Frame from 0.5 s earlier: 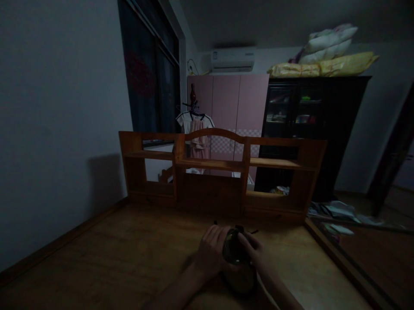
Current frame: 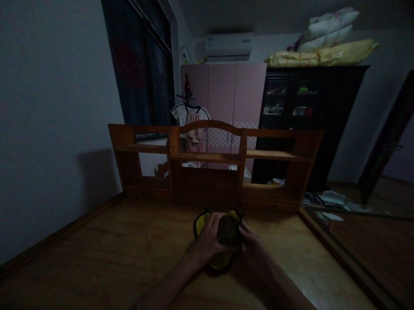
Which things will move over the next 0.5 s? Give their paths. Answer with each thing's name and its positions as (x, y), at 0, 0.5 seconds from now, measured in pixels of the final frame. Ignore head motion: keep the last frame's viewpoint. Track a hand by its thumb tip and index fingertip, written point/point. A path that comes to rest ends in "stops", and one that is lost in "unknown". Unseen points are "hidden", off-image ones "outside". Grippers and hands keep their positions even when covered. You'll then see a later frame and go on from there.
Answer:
left hand: (237, 250)/(229, 217) (234, 242)/(223, 211)
right hand: (241, 227)/(234, 217) (239, 224)/(228, 225)

